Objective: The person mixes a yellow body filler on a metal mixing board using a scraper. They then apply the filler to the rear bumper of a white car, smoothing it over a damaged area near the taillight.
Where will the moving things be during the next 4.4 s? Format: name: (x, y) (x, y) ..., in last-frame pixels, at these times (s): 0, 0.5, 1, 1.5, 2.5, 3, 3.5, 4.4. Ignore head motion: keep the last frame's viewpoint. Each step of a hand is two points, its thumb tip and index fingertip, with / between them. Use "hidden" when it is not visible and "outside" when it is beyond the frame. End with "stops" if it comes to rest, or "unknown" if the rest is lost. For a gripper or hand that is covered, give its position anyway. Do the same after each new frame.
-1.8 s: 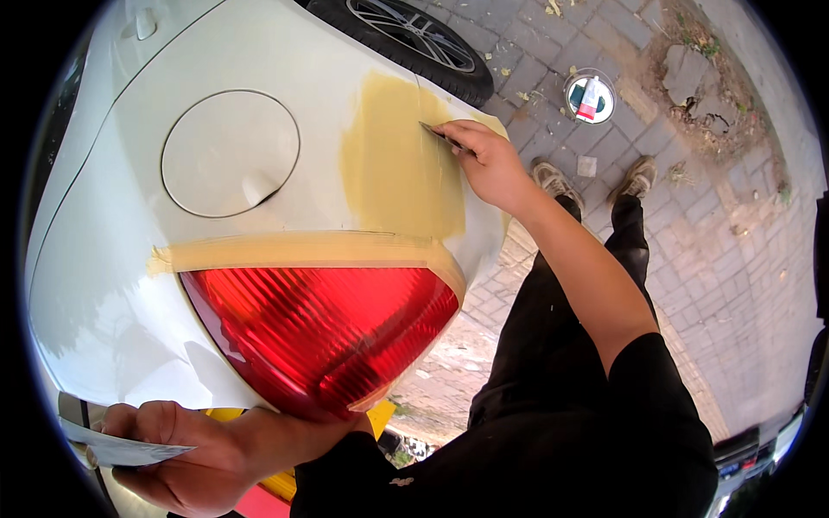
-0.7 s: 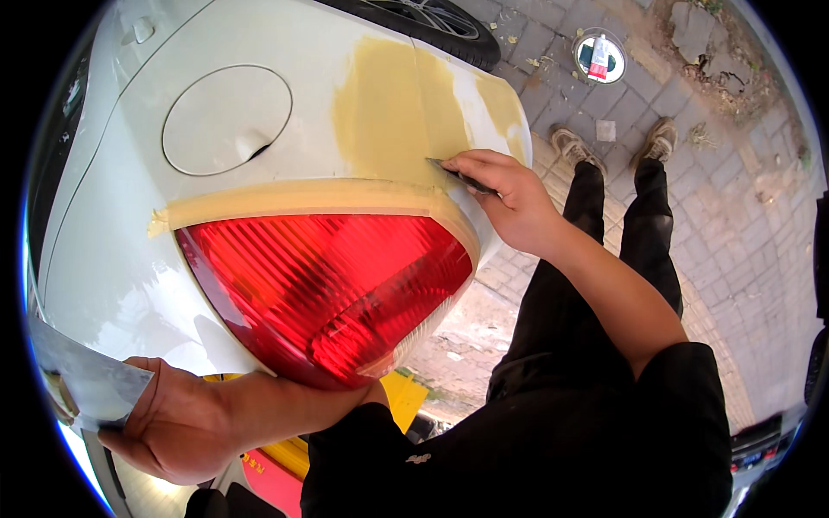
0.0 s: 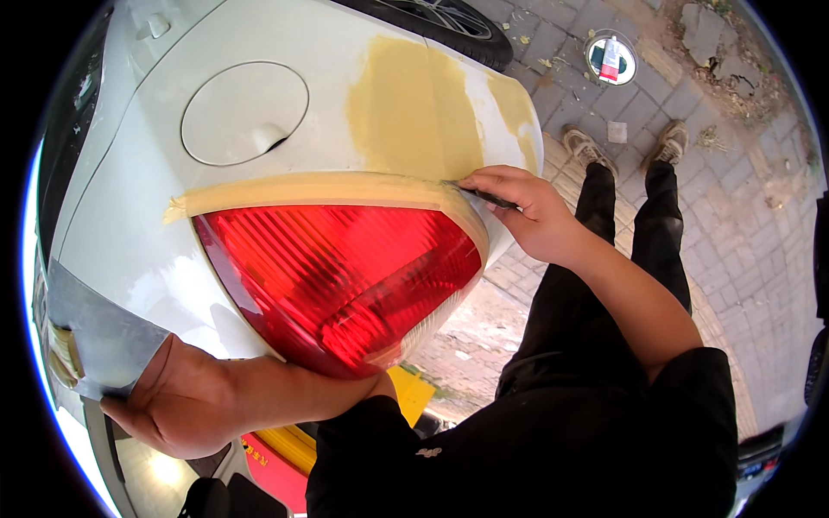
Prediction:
metal mixing board with yellow filler: (101, 337) (149, 319) outside hidden hidden hidden outside (309, 485)
flat metal scraper: (484, 196) (656, 182) hidden hidden hidden hidden outside (618, 227)
left hand: (110, 403)/(83, 364) (137, 382)/(103, 329) outside unknown
right hand: (498, 205)/(468, 184) (674, 194)/(665, 145) unknown

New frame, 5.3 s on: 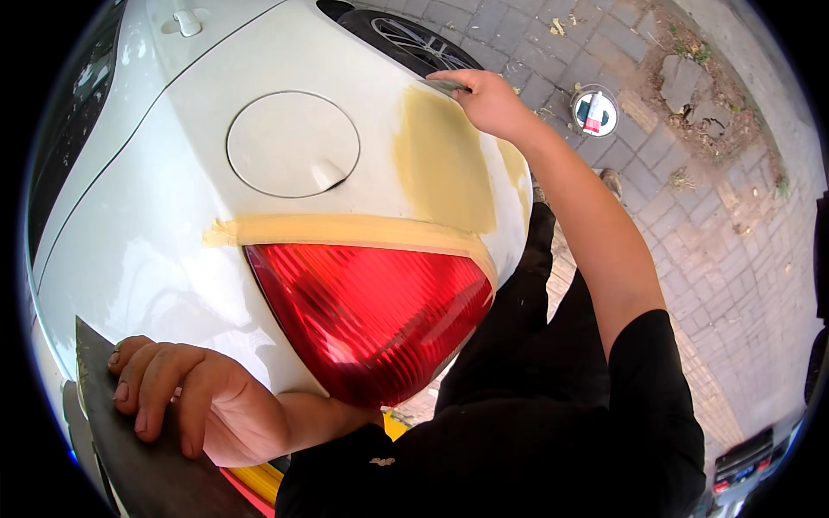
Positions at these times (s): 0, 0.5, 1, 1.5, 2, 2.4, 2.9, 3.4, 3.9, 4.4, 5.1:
metal mixing board with yellow filler: (143, 447) (133, 443) (131, 444) (129, 448) (130, 455) (135, 458) (146, 464) (145, 467) (148, 459) (143, 445) (588, 403)
flat metal scraper: (447, 84) (433, 96) (442, 158) (452, 222) (457, 255) (479, 97) (440, 111) (455, 202) (496, 254) (543, 211) (623, 391)
left hand: (121, 412)/(113, 369) (125, 424)/(117, 377) (126, 423)/(120, 384) (125, 431)/(118, 387) (125, 430)/(117, 389) (128, 427)/(117, 388) (129, 443)/(116, 391) (126, 435)/(118, 395) (125, 434)/(114, 391) (126, 438)/(107, 389) (534, 402)/(555, 355)
right hand: (460, 95)/(433, 82) (444, 108)/(421, 96) (459, 171)/(430, 152) (483, 241)/(447, 217) (495, 269)/(456, 244) (492, 104)/(474, 87) (453, 120)/(435, 108) (475, 216)/(450, 194) (506, 259)/(484, 237) (551, 207)/(545, 183) (620, 406)/(598, 375)

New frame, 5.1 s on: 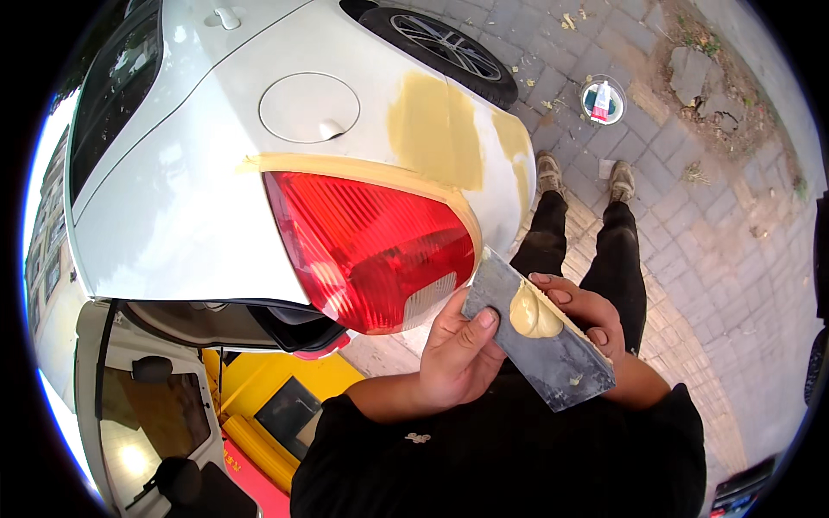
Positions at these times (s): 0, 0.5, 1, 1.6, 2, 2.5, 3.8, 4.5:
metal mixing board with yellow filler: (535, 330) (297, 234) (235, 262) (213, 280) (210, 283) (209, 297) stops
flat metal scraper: (570, 320) (516, 123) (465, 92) (470, 189) (478, 160) (432, 160) (467, 178) (479, 190)
left hand: (475, 316)/(502, 277) (232, 281)/(217, 230) (190, 266)/(188, 213) (204, 275)/(186, 232) (196, 281)/(182, 227) (187, 299)/(181, 231) (188, 296)/(184, 233) (188, 292)/(187, 233)
right hand: (569, 338)/(541, 297) (522, 133)/(515, 117) (474, 99)/(463, 88) (487, 204)/(466, 181) (482, 159)/(475, 147) (447, 164)/(445, 157) (485, 180)/(479, 174) (497, 195)/(493, 186)

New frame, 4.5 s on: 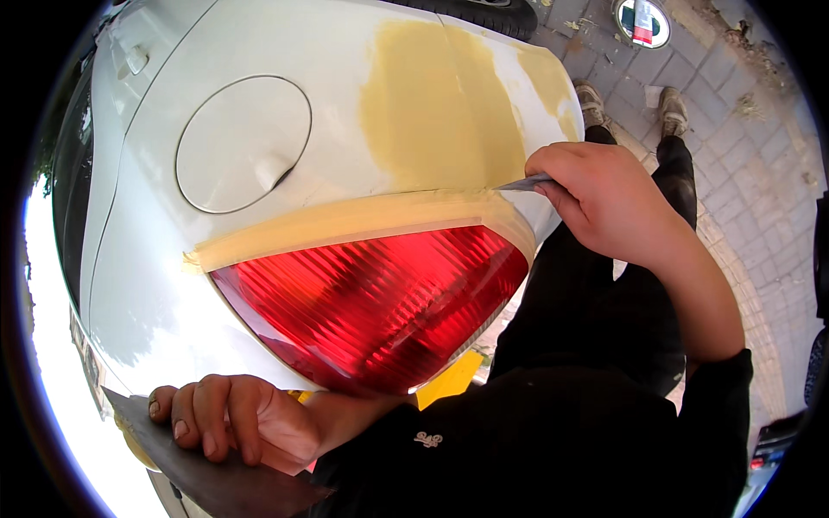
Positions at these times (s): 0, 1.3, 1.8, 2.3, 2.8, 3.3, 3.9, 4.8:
metal mixing board with yellow filler: (207, 471) (210, 467) (255, 410) hidden hidden (708, 356) (645, 92) (666, 117)
flat metal scraper: (526, 184) (545, 197) (653, 132) hidden hidden (628, 145) (440, 73) (425, 110)
left hand: (188, 480)/(152, 409) (187, 465)/(161, 408) (196, 430)/(162, 366) outside outside (656, 362)/(657, 323) (635, 124)/(618, 109) (660, 150)/(646, 138)
right hand: (554, 188)/(547, 176) (564, 202)/(560, 187) (664, 148)/(665, 72) unknown

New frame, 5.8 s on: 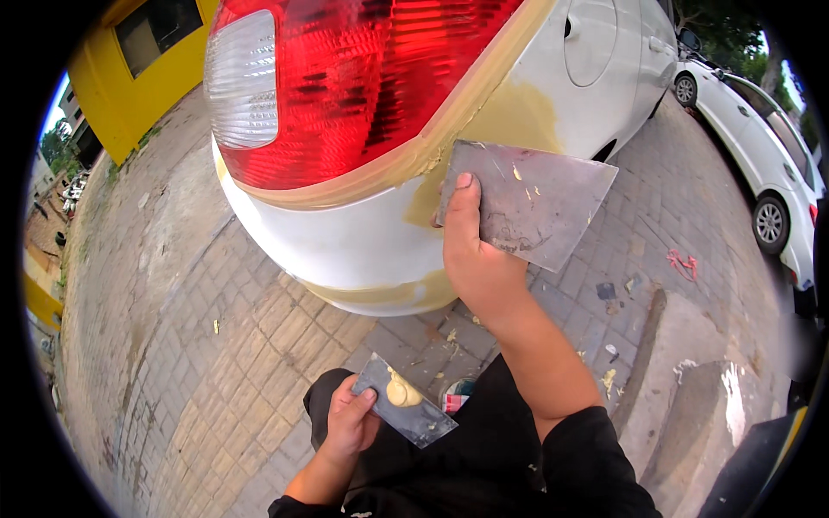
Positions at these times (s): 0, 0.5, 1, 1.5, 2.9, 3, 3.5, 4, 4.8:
flat metal scraper: (526, 203) (512, 214) (499, 294) (523, 153) (516, 132) (516, 130) (516, 129) (520, 132) (535, 193)
right hand: (461, 178)/(448, 192) (446, 199)/(436, 206) (467, 295)/(459, 282) (490, 157)/(482, 153) (483, 145)/(478, 142) (484, 144)/(479, 140) (486, 142)/(482, 142) (487, 146)/(486, 145) (497, 206)/(498, 162)

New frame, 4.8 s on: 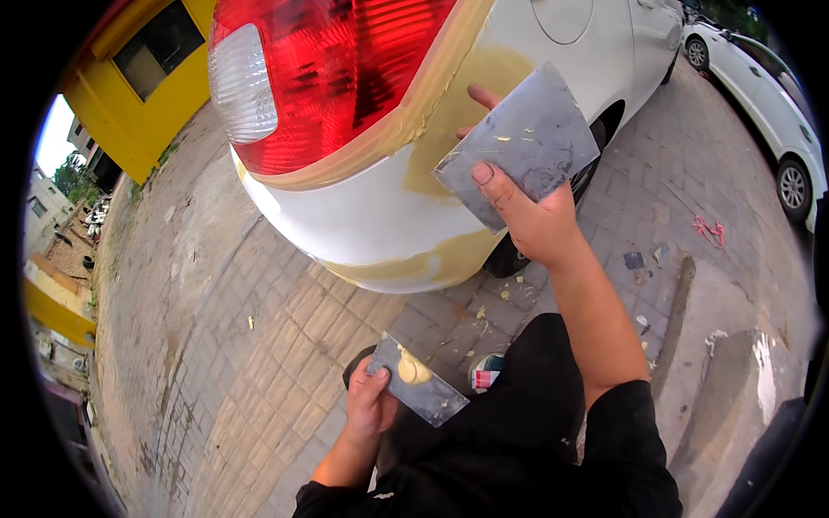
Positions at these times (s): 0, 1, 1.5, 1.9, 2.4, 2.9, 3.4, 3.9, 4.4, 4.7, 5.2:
metal mixing board with yellow filler: (416, 381) (416, 380) (416, 381) (417, 380) (426, 383) (429, 377) (437, 380) (424, 380) (424, 368) (428, 370) (423, 376)
flat metal scraper: (518, 146) (456, 222) (478, 159) (473, 153) (449, 146) (450, 132) (443, 120) (458, 135) (453, 163) (446, 166) (437, 164)
left hand: (380, 370)/(391, 356) (381, 372)/(392, 354) (380, 372)/(390, 357) (383, 371)/(394, 355) (392, 373)/(402, 358) (395, 369)/(405, 353) (398, 369)/(409, 352) (387, 371)/(398, 352) (387, 358)/(400, 338) (388, 357)/(400, 339) (385, 365)/(395, 346)
right hand: (479, 162)/(479, 122) (434, 268)/(420, 204) (471, 168)/(475, 143) (469, 146)/(475, 143) (445, 140)/(454, 140) (445, 119)/(460, 129) (439, 111)/(437, 111) (458, 129)/(457, 133) (452, 160)/(471, 174) (445, 165)/(457, 169) (437, 161)/(446, 161)

